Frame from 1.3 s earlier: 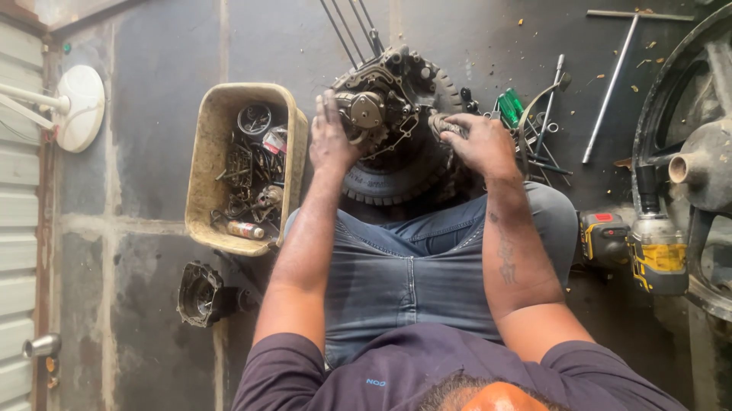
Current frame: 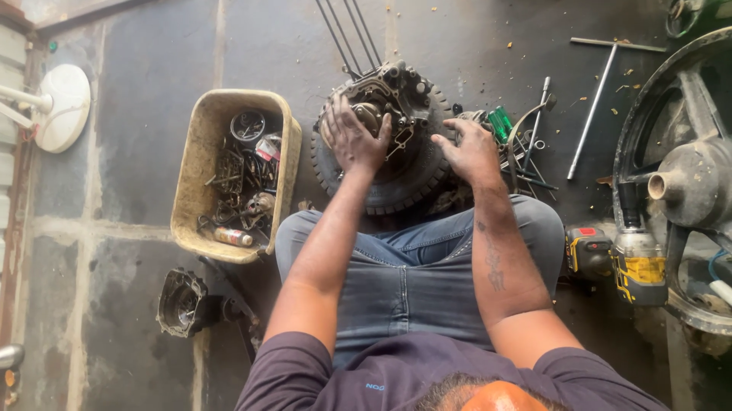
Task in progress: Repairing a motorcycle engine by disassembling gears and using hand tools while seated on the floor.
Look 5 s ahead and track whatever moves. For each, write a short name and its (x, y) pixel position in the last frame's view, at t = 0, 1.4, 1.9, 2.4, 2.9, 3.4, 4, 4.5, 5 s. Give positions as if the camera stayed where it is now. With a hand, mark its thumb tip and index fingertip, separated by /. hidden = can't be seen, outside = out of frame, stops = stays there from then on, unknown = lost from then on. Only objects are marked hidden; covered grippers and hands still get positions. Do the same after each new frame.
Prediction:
red and yellow handled pliers: hidden hidden hidden hidden hidden hidden hidden (486, 121) (396, 169)
left hand: (387, 117)/(342, 95) (389, 137)/(350, 101) (357, 156)/(328, 130) (356, 149)/(325, 129) (359, 145)/(323, 127) (369, 145)/(324, 123) (368, 150)/(321, 126) (371, 152)/(326, 125) (366, 144)/(319, 120)
right hand: (432, 139)/(446, 121) (433, 137)/(446, 120) (433, 137)/(444, 121) (443, 150)/(456, 146) (468, 147)/(476, 140) (512, 145)/(516, 137) (498, 159)/(515, 151) (485, 138)/(477, 124) (389, 181)/(393, 184)

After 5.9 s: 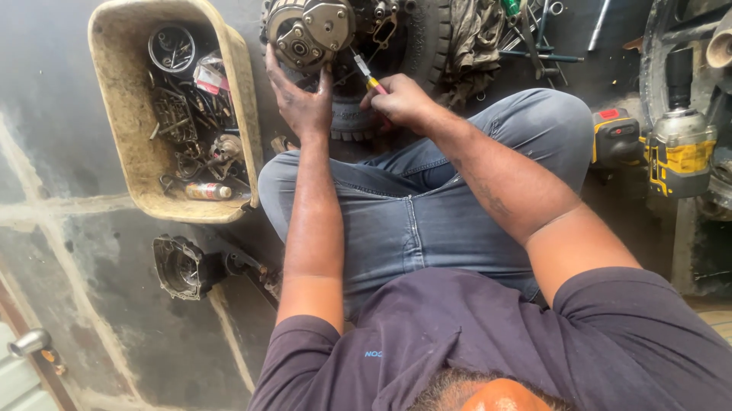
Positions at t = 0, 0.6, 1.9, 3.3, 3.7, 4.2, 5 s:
red and yellow handled pliers: (372, 81) (372, 86) outside outside outside outside outside
left hand: (328, 66)/(265, 45) (330, 65)/(266, 47) (384, 79)/(376, 71) outside outside outside (409, 48)/(412, 36)
right hand: (375, 105)/(365, 108) (378, 107)/(369, 105) (472, 16)/outside outside outside outside (485, 23)/outside

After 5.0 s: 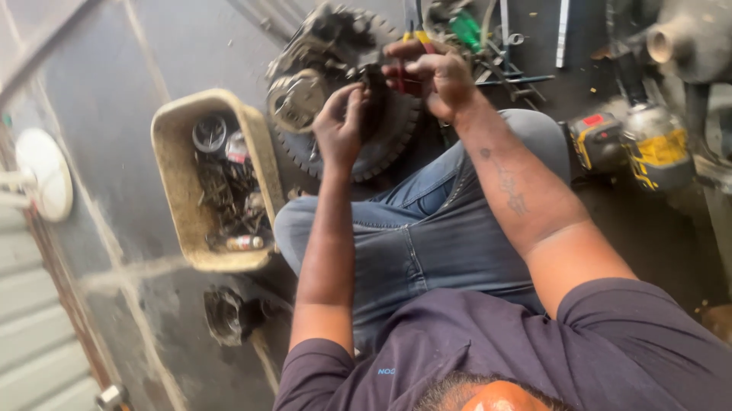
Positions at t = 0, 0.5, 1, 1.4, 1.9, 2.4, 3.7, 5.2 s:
motorcycle engine block: (315, 82) (315, 82) (315, 82) (315, 82) (315, 82) (315, 82) (315, 82) (311, 102)
red and yellow handled pliers: (415, 38) (371, 111) (360, 116) (359, 134) (352, 136) (350, 138) (345, 141) (350, 145)
left hand: (358, 94)/(361, 84) (294, 128)/(266, 121) (319, 121)/(255, 113) (323, 126)/(252, 115) (322, 128)/(252, 119) (319, 128)/(259, 126) (308, 127)/(301, 141) (315, 130)/(311, 144)
right hand: (414, 64)/(393, 48) (382, 127)/(372, 131) (368, 132)/(361, 138) (358, 146)/(366, 153) (347, 146)/(362, 150) (347, 148)/(362, 152) (343, 149)/(354, 159) (345, 151)/(356, 162)

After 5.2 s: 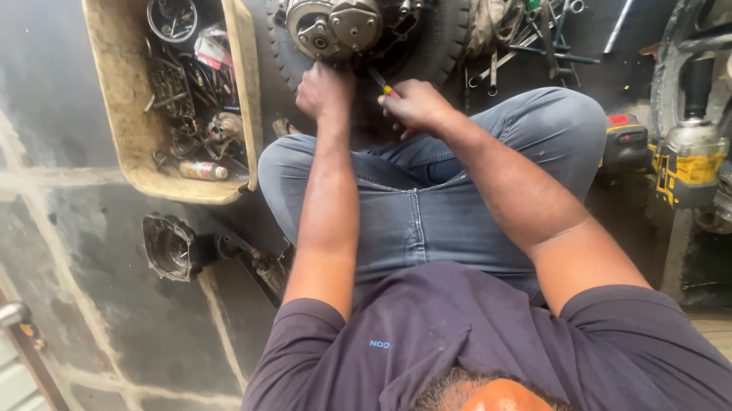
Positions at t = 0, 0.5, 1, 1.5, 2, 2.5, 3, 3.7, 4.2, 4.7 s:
red and yellow handled pliers: (387, 89) (389, 81) (389, 79) (384, 83) (383, 81) (383, 78) stops
right hand: (381, 96)/(388, 112) (386, 101)/(375, 101) (384, 101)/(369, 98) (379, 97)/(365, 100) (378, 95)/(365, 95) (378, 97)/(364, 92) (381, 97)/(367, 92) (382, 98)/(372, 93) stops

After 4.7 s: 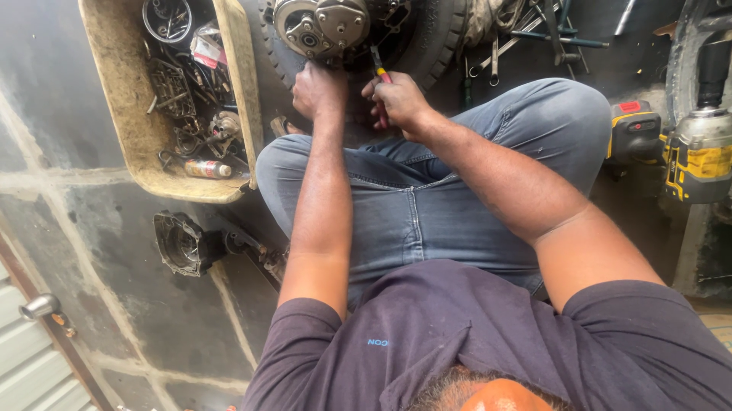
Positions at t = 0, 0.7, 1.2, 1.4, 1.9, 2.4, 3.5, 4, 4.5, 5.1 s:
motorcycle engine block: (336, 23) (336, 23) (336, 23) (336, 23) (336, 23) (336, 23) outside outside outside outside
red and yellow handled pliers: (381, 72) (387, 68) (382, 69) (381, 68) (381, 68) (451, 28) hidden hidden hidden hidden
left hand: (336, 52)/(322, 75) (338, 52)/(323, 73) (339, 56)/(323, 73) (337, 57)/(324, 73) (340, 55)/(324, 74) (342, 53)/(320, 71) (340, 47)/(341, 50) (340, 45)/(345, 47) (343, 40)/(350, 45) (352, 26)/(347, 32)
right hand: (376, 94)/(365, 95) (377, 93)/(368, 88) (375, 94)/(363, 91) (374, 94)/(364, 91) (378, 96)/(366, 89) (462, 58)/(460, 48) (414, 21)/outside (368, 0)/outside outside (352, 15)/outside

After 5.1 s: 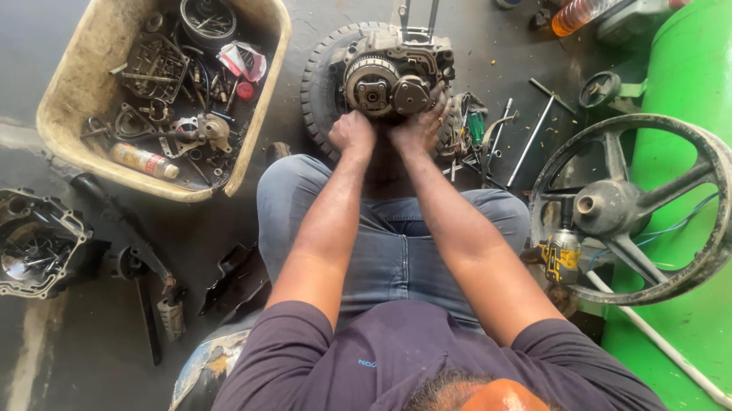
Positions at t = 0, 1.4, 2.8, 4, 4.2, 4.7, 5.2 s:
greasy cloth rag: (453, 123) (466, 121) (406, 134) (403, 133) (401, 133) (393, 135) (392, 136)
left hand: (368, 122)/(360, 123) (374, 121)/(357, 122) (331, 105)/(321, 103) (355, 119)/(345, 114) (357, 117)/(342, 114) (333, 84)/(331, 81) (341, 75)/(331, 89)
right hand: (379, 116)/(435, 79) (442, 149)/(447, 147) (411, 161)/(412, 146) (405, 157)/(406, 142) stops

